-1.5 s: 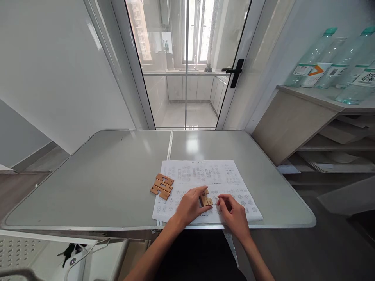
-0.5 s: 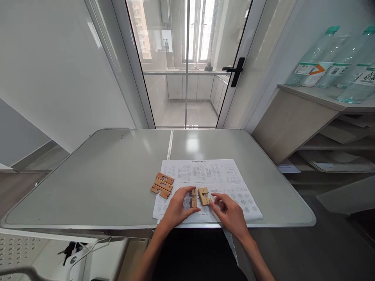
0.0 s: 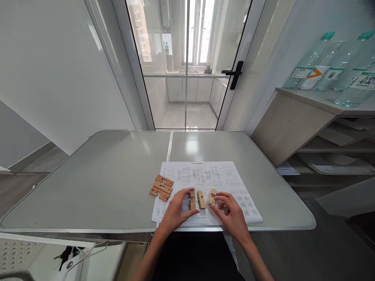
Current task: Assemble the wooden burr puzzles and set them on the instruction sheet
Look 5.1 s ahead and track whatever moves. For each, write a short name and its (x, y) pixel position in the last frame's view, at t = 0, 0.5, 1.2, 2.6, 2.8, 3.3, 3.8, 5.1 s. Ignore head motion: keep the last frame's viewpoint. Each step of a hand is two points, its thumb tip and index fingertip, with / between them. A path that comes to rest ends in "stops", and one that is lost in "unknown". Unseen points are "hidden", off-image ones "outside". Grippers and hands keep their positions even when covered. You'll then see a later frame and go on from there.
small notched light wooden block: (212, 197) (201, 197) (189, 200) (190, 201) (189, 202) (190, 203) (190, 208) (193, 207)
left hand: (199, 212)/(195, 190) (196, 209)/(191, 189) (193, 205)/(187, 190) (190, 203)/(185, 189) (191, 205)/(186, 189) (195, 208)/(189, 190) (198, 213)/(192, 194) (200, 213)/(196, 194)
right hand: (213, 204)/(213, 200) (199, 205)/(205, 189) (184, 207)/(195, 191) (184, 207)/(194, 193) (195, 202)/(194, 196) (195, 204)/(194, 198) (197, 210)/(195, 203) (199, 207)/(199, 201)

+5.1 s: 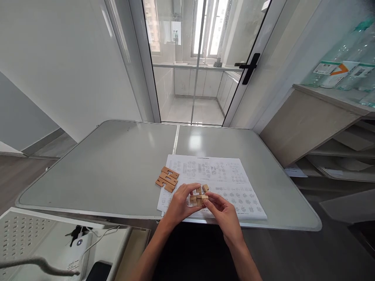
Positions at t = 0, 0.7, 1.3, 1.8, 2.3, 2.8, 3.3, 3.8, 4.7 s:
small notched light wooden block: (199, 196) (199, 195) (198, 196) (198, 197) (198, 196) (199, 195) (199, 196) (196, 192) (191, 189)
small notched light wooden block: (198, 198) (195, 200) (198, 195) (197, 199) (199, 201) (198, 199) (198, 200) (199, 195) (199, 190)
left hand: (204, 205)/(201, 187) (205, 208)/(200, 188) (205, 208)/(199, 186) (206, 210)/(200, 188) (206, 209)/(201, 187) (205, 207)/(201, 185) (205, 208)/(202, 186) (204, 203)/(198, 182) (192, 186)/(193, 186)

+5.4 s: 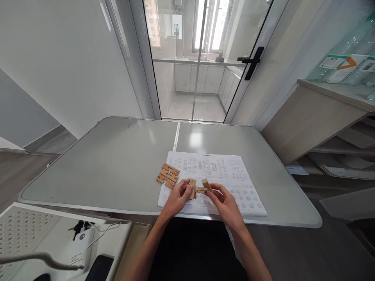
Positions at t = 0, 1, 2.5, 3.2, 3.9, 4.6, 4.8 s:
small notched light wooden block: (207, 186) (199, 190) (203, 187) (208, 191) (201, 191) (197, 193) (198, 189)
small notched light wooden block: (200, 190) (199, 200) (193, 192) (195, 193) (196, 196) (195, 200) (195, 197)
left hand: (194, 186)/(195, 183) (195, 187)/(200, 187) (201, 197)/(196, 181) (203, 200)/(197, 179) (204, 205)/(201, 181) (205, 207)/(202, 184) (203, 205)/(199, 183)
right hand: (208, 191)/(207, 186) (204, 196)/(199, 192) (211, 189)/(206, 182) (207, 194)/(202, 187) (203, 185)/(194, 197) (196, 187)/(189, 202) (204, 185)/(193, 200)

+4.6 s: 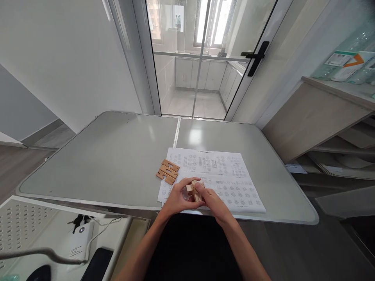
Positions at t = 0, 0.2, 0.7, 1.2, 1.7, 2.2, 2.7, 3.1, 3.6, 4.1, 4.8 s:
small notched light wooden block: (190, 188) (192, 185) (192, 187) (194, 191) (242, 160) stops
small notched light wooden block: (197, 189) (198, 185) (198, 186) (197, 188) (243, 159) stops
small notched light wooden block: (196, 196) (195, 193) (195, 196) (199, 198) (242, 161) stops
flat slotted brown wooden slat: (165, 176) (165, 176) (165, 176) (165, 176) (165, 176) (165, 176) (166, 178) (163, 179) (163, 178) (168, 177) (182, 186)
flat slotted brown wooden slat: (168, 171) (168, 171) (168, 171) (168, 171) (168, 171) (168, 171) (168, 171) (167, 171) (169, 172) (178, 173) (188, 179)
left hand: (204, 203)/(202, 180) (203, 201)/(199, 179) (203, 206)/(202, 180) (205, 206)/(203, 179) (180, 180)/(173, 166) (175, 180)/(160, 164) (172, 181)/(160, 167) (172, 183)/(159, 168) (171, 183)/(159, 168) (176, 183)/(163, 166) (176, 185)/(180, 184)
right hand: (196, 183)/(189, 198) (205, 182)/(193, 196) (200, 188)/(196, 187) (201, 185)/(206, 199) (247, 160)/(247, 172) (249, 157)/(249, 172) (198, 174)/(201, 179) (174, 175)/(174, 172) (173, 177)/(176, 175) (185, 172)/(186, 179) (187, 183)/(190, 190)

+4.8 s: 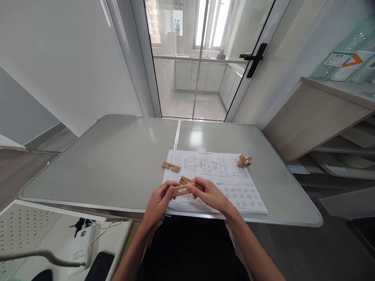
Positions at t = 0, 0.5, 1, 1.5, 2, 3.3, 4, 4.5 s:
flat slotted brown wooden slat: (182, 190) (178, 180) (181, 178) (181, 178) (187, 182) (198, 186) (199, 192) (199, 192)
flat slotted brown wooden slat: (188, 182) (192, 182) (191, 187) (187, 189) (188, 190) (196, 182) stops
flat slotted brown wooden slat: (171, 167) (171, 167) (171, 167) (171, 167) (171, 167) (170, 168) (195, 184) (199, 189)
left hand: (176, 187)/(181, 187) (179, 182)/(183, 178) (180, 186)/(183, 174) (177, 185)/(182, 175) (181, 191)/(189, 179) (169, 169)/(169, 170) (185, 185)/(190, 187) (188, 187)/(192, 184)
right hand: (187, 186)/(191, 193) (195, 182)/(192, 181) (190, 187)/(188, 190) (191, 188)/(185, 186) (189, 189)/(186, 197) (204, 189)/(196, 193) (204, 190)/(202, 199) (202, 193)/(203, 202)

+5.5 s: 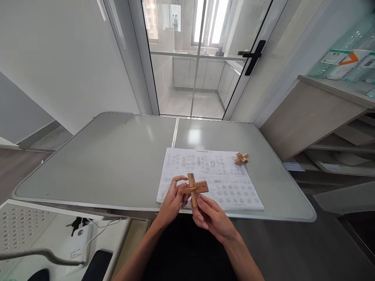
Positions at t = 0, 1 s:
flat slotted brown wooden slat: (193, 190) (246, 169)
flat slotted brown wooden slat: (193, 191) (245, 170)
flat slotted brown wooden slat: (196, 188) (248, 168)
left hand: (185, 183)/(188, 180) (168, 183)/(169, 184)
right hand: (197, 198)/(193, 208) (245, 170)/(242, 178)

